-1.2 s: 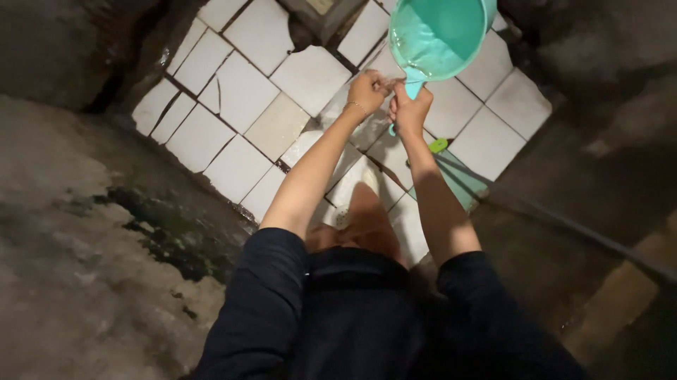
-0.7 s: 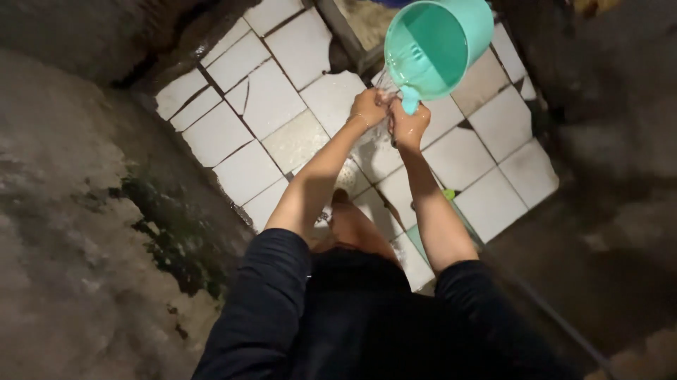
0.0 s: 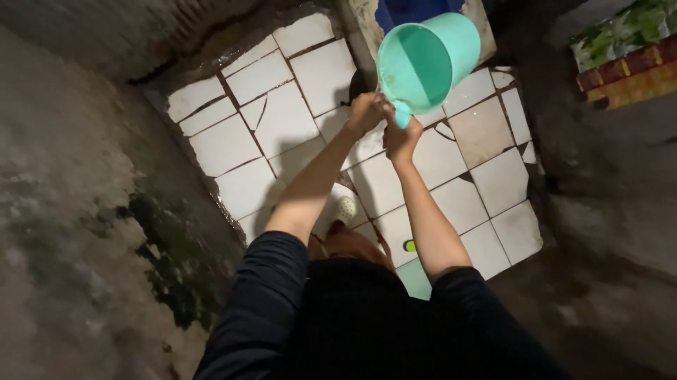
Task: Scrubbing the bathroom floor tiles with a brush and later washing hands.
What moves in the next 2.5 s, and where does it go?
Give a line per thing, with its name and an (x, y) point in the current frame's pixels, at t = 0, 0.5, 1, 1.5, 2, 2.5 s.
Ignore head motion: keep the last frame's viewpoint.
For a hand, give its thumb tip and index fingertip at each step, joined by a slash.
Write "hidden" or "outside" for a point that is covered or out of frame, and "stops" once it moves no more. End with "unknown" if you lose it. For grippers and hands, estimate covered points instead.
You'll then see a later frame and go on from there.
mint green water dipper: (425, 63) (387, 31) (366, 1) (400, 75) (448, 173) (498, 261)
left hand: (392, 103)/(390, 94) (354, 73)/(352, 75) (332, 28)/(332, 25) (369, 96)/(370, 93) (401, 174)/(396, 172) (438, 234)/(429, 228)
right hand: (386, 106)/(384, 114) (344, 67)/(345, 80) (324, 26)/(331, 47) (352, 91)/(350, 107) (397, 167)/(392, 177) (446, 244)/(446, 252)

